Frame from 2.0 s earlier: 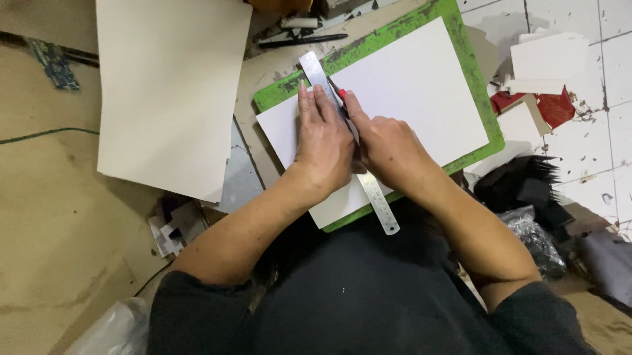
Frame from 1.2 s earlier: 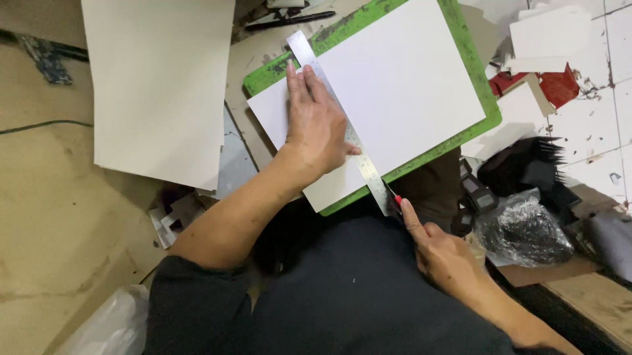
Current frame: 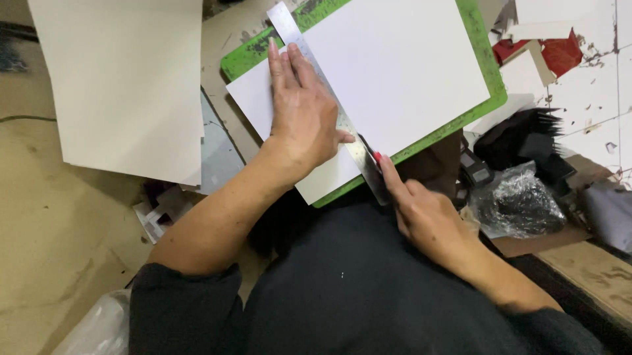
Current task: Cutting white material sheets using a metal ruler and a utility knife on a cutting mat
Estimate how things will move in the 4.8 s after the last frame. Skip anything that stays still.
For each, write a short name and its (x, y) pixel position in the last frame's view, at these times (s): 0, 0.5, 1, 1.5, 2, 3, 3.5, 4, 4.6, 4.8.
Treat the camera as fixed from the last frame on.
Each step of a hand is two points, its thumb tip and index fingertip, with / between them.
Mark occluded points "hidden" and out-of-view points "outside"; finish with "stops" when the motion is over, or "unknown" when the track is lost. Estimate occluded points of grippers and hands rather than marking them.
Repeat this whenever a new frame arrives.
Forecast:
red utility knife: (378, 158) (412, 162) (320, 56) (385, 173) (414, 155) (321, 57) (370, 142) (410, 170) (336, 74) (321, 59)
right hand: (398, 204)/(383, 157) (442, 214)/(423, 162) (338, 104)/(324, 51) (406, 218)/(391, 173) (433, 207)/(424, 150) (343, 101)/(322, 52) (391, 189)/(374, 140) (442, 223)/(421, 172) (338, 129)/(341, 68) (329, 118)/(328, 53)

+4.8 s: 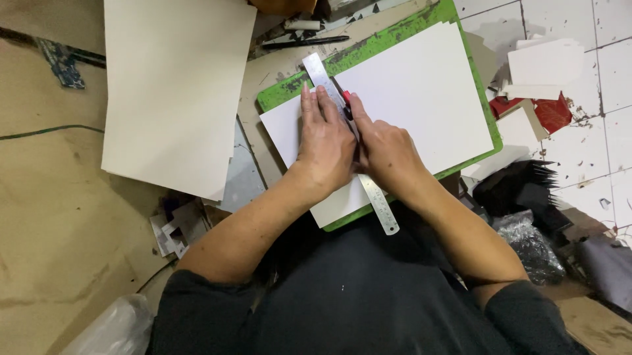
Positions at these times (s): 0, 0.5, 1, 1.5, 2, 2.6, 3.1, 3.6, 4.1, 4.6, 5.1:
red utility knife: (347, 99) (383, 176) (419, 203) (344, 93) (398, 209) (361, 108) (373, 156) (410, 211) (341, 96) (399, 216) (361, 112)
right hand: (349, 149)/(353, 95) (402, 221)/(387, 174) (446, 254)/(427, 206) (358, 129)/(345, 89) (416, 256)/(403, 211) (367, 151)/(365, 101) (383, 196)/(375, 154) (443, 262)/(416, 210) (359, 139)/(344, 93) (420, 265)/(406, 217) (380, 149)/(366, 108)

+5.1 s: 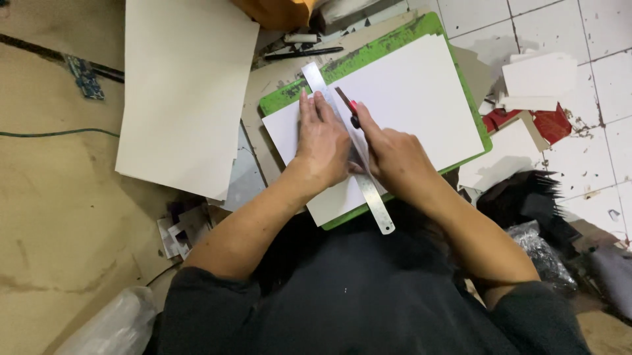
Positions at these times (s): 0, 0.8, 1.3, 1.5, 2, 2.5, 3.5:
red utility knife: (354, 107) (394, 212) (340, 89) (336, 97) (385, 185) (442, 173) (459, 156)
metal ruler: (351, 148) (350, 145) (351, 152) (349, 150) (352, 154) (425, 118) (428, 102)
narrow stack of white sheets: (304, 162) (304, 162) (304, 162) (304, 162) (304, 162) (325, 156) (355, 158)
left hand: (362, 172)/(329, 109) (360, 172)/(327, 111) (360, 175)/(328, 109) (362, 173)/(330, 108) (352, 144)/(314, 95) (276, 119)/(263, 112) (368, 138)/(296, 101)
right hand: (373, 144)/(359, 105) (418, 253)/(400, 212) (354, 122)/(340, 86) (355, 137)/(340, 97) (360, 220)/(383, 166) (422, 187)/(441, 152) (379, 185)/(367, 165)

